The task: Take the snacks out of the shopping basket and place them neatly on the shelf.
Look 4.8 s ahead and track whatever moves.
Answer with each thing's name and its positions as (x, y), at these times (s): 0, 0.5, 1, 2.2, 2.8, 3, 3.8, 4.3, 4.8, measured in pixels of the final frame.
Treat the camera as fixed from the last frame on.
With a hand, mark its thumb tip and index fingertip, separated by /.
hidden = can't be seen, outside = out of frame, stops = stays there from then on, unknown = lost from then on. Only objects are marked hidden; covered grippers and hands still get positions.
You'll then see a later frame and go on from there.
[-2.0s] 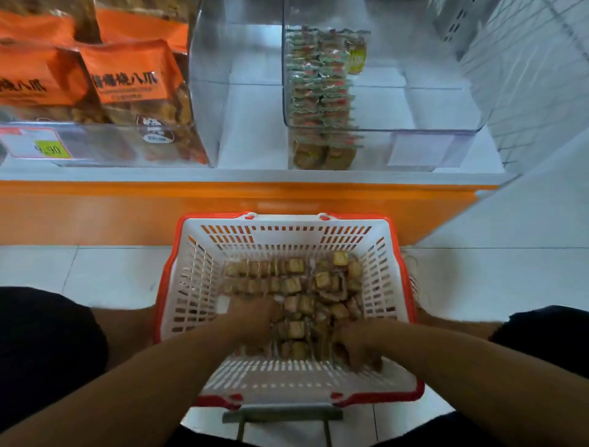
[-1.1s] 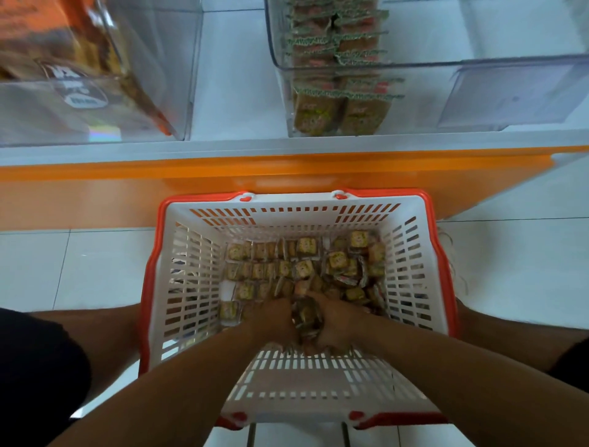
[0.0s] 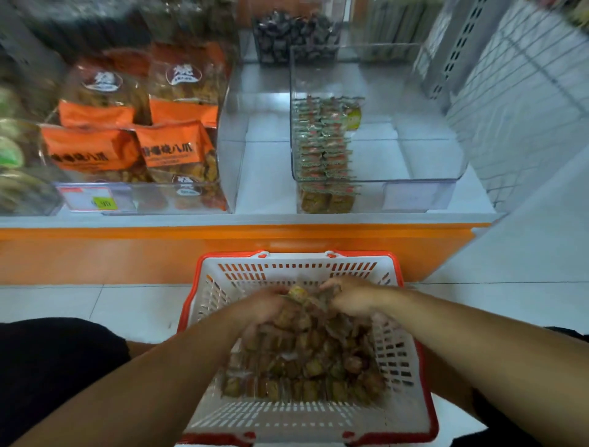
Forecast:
bunch of wrapped snack cubes: (320, 299) (336, 214) (336, 151) (321, 131) (336, 101) (320, 121) (331, 105) (358, 117) (355, 112)
bunch of wrapped snack cubes: (296, 297) (290, 247) (298, 181) (268, 155) (269, 139) (262, 138) (279, 134) (325, 120) (333, 131)
left hand: (303, 306)/(308, 298) (312, 230)/(319, 233) (331, 189)/(335, 190) (293, 149)/(300, 140) (293, 149)/(295, 135) (298, 154)/(295, 122) (311, 146)/(298, 105) (339, 131)/(340, 100) (360, 147)/(354, 116)
right hand: (320, 308)/(313, 297) (312, 213)/(307, 196) (343, 174)/(302, 143) (327, 144)/(305, 139) (349, 106)/(328, 89) (330, 124)/(306, 125) (334, 108)/(310, 111) (360, 133)/(361, 111) (357, 132)/(366, 99)

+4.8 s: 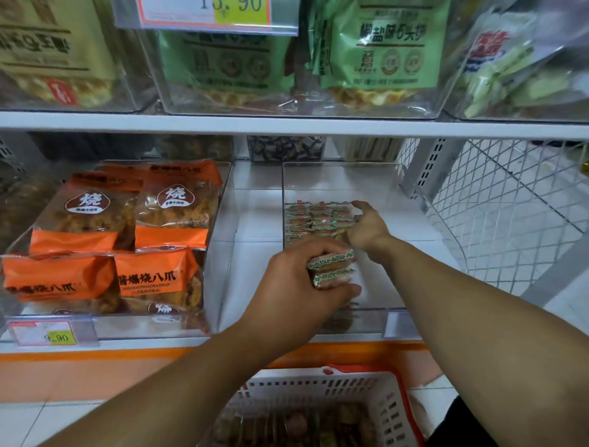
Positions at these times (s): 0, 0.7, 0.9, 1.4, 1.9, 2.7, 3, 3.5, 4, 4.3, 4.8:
bunch of wrapped snack cubes: (331, 268) (282, 256) (288, 260) (293, 269) (299, 260) (293, 267) (302, 281) (291, 270) (370, 252) (350, 241) (348, 245)
left hand: (360, 286)/(352, 256) (288, 217)/(305, 227) (293, 223)/(310, 238) (274, 246)/(301, 254) (257, 238)/(277, 234) (288, 274)/(293, 255) (265, 246)/(299, 259) (268, 256)/(287, 232) (360, 321)/(363, 275) (348, 335)/(348, 275) (349, 335)/(346, 279)
right hand: (347, 235)/(354, 203) (297, 247)/(294, 239) (304, 271)/(295, 259) (303, 281)/(296, 255) (309, 280)/(295, 244) (321, 278)/(300, 244) (328, 299)/(307, 254) (295, 276)/(269, 259) (372, 270)/(363, 252) (352, 255)/(345, 233) (347, 254)/(361, 222)

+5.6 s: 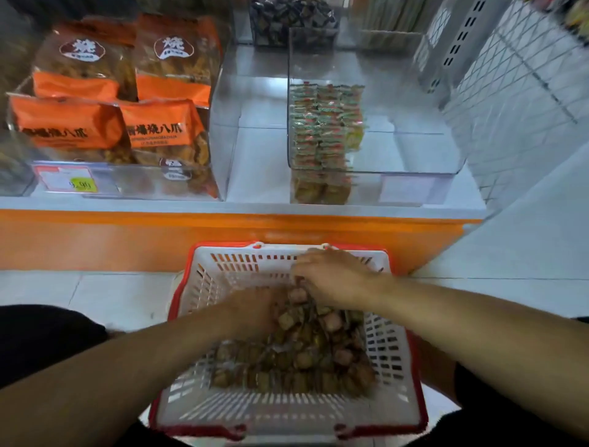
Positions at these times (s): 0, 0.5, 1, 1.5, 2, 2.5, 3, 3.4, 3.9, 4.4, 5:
bunch of wrapped snack cubes: hidden hidden (283, 334) (287, 315) (300, 268) (317, 145) (300, 144) (300, 135) (323, 99) (294, 150) (308, 118)
bunch of wrapped snack cubes: hidden hidden hidden (276, 315) (279, 277) (297, 187) (289, 191) (283, 188) (282, 167) (264, 135) (260, 131)
wrapped snack cube: hidden hidden hidden hidden hidden hidden hidden hidden hidden (232, 154) (215, 141)
left hand: (285, 317)/(293, 302) (279, 333)/(273, 309) (284, 347)/(281, 310) (279, 323)/(283, 312) (290, 264)/(295, 272) (301, 129)/(332, 166) (297, 178)/(319, 174) (290, 174)/(308, 168) (286, 166)/(299, 160) (281, 145)/(289, 150) (252, 113)/(274, 124)
right hand: (311, 283)/(290, 278) (305, 332)/(301, 301) (295, 350)/(284, 312) (285, 326)/(287, 313) (312, 285)/(300, 269) (300, 182)/(299, 125) (286, 160)/(283, 91) (301, 171)/(299, 103) (337, 134)/(318, 119) (294, 180)/(286, 155) (312, 145)/(296, 124)

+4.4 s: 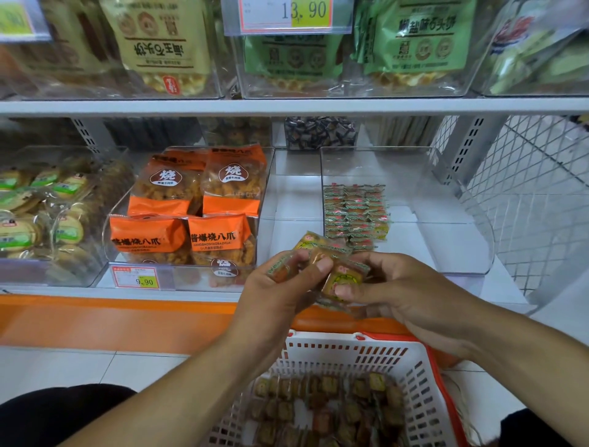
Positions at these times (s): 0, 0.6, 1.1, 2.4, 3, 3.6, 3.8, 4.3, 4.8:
bunch of wrapped snack cubes: (341, 278) (352, 253) (342, 270) (391, 217) (387, 229) (392, 232) stops
bunch of wrapped snack cubes: (308, 251) (305, 248) (293, 254) (324, 197) (357, 241) (348, 234) (352, 236) (353, 227) (386, 230)
wrapped snack cube: (282, 267) (268, 257) (272, 263) (311, 220) (342, 253) (323, 244) (319, 250) (301, 244) (322, 251)
left hand: (325, 263)/(328, 260) (301, 238)/(316, 240) (309, 251)/(317, 255) (345, 212)/(344, 211) (373, 252)/(376, 252) (353, 261)/(362, 242) (347, 268)/(349, 251) (335, 254)/(318, 211) (345, 258)/(343, 237)
right hand: (337, 295)/(327, 267) (352, 266)/(334, 238) (337, 287)/(328, 247) (381, 247)/(377, 209) (398, 238)/(398, 213) (375, 202)/(376, 185) (350, 234)/(341, 223) (364, 228)/(359, 217) (389, 238)/(383, 212)

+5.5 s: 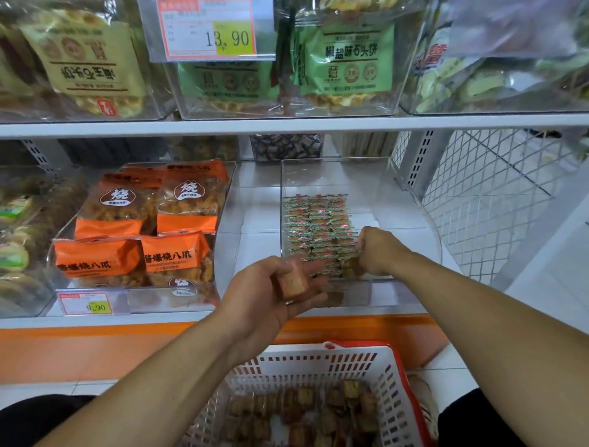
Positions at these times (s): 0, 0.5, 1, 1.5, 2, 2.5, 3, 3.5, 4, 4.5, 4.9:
wrapped snack cube: (293, 281) (310, 264) (299, 245) (307, 247) (361, 263) (352, 267) (356, 266) (359, 265) hidden hidden hidden
bunch of wrapped snack cubes: hidden hidden hidden hidden hidden hidden hidden hidden outside outside (292, 429)
bunch of wrapped snack cubes: hidden hidden hidden hidden hidden hidden hidden hidden outside outside (273, 427)
left hand: (291, 266)/(309, 260) (291, 253)/(307, 241) (282, 243)/(287, 240) (279, 240)/(293, 241) (340, 320)/(339, 261) (326, 322)/(337, 266) (292, 373)/(300, 349) outside outside outside (289, 426)/(280, 434)
right hand: (365, 262)/(360, 251) (287, 244)/(297, 229) (324, 222)/(312, 216) (316, 254)/(304, 233) (366, 268)/(370, 253) (356, 276)/(364, 252) (329, 261)/(333, 258) outside/(303, 426) outside/(290, 430) outside/(293, 440) outside/(286, 426)

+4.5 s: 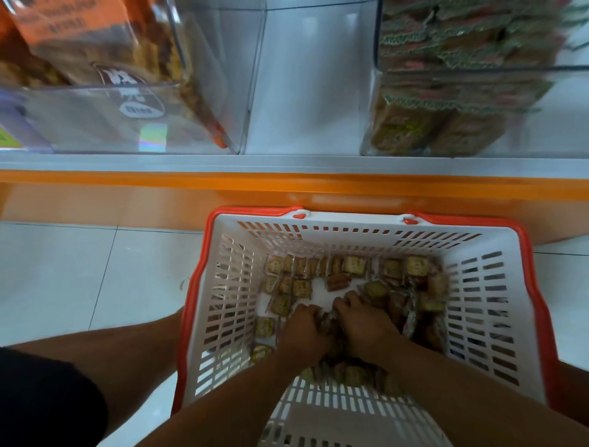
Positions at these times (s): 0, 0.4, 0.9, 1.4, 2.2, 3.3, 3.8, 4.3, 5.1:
bunch of wrapped snack cubes: (332, 327) (339, 304) hidden hidden hidden hidden outside outside (569, 84)
bunch of wrapped snack cubes: (323, 325) (317, 299) (340, 207) hidden hidden hidden hidden (483, 22) outside
left hand: (335, 328)/(325, 321) (337, 304)/(324, 304) (376, 197)/(429, 153) unknown
right hand: (344, 336)/(336, 303) (329, 327)/(332, 300) unknown

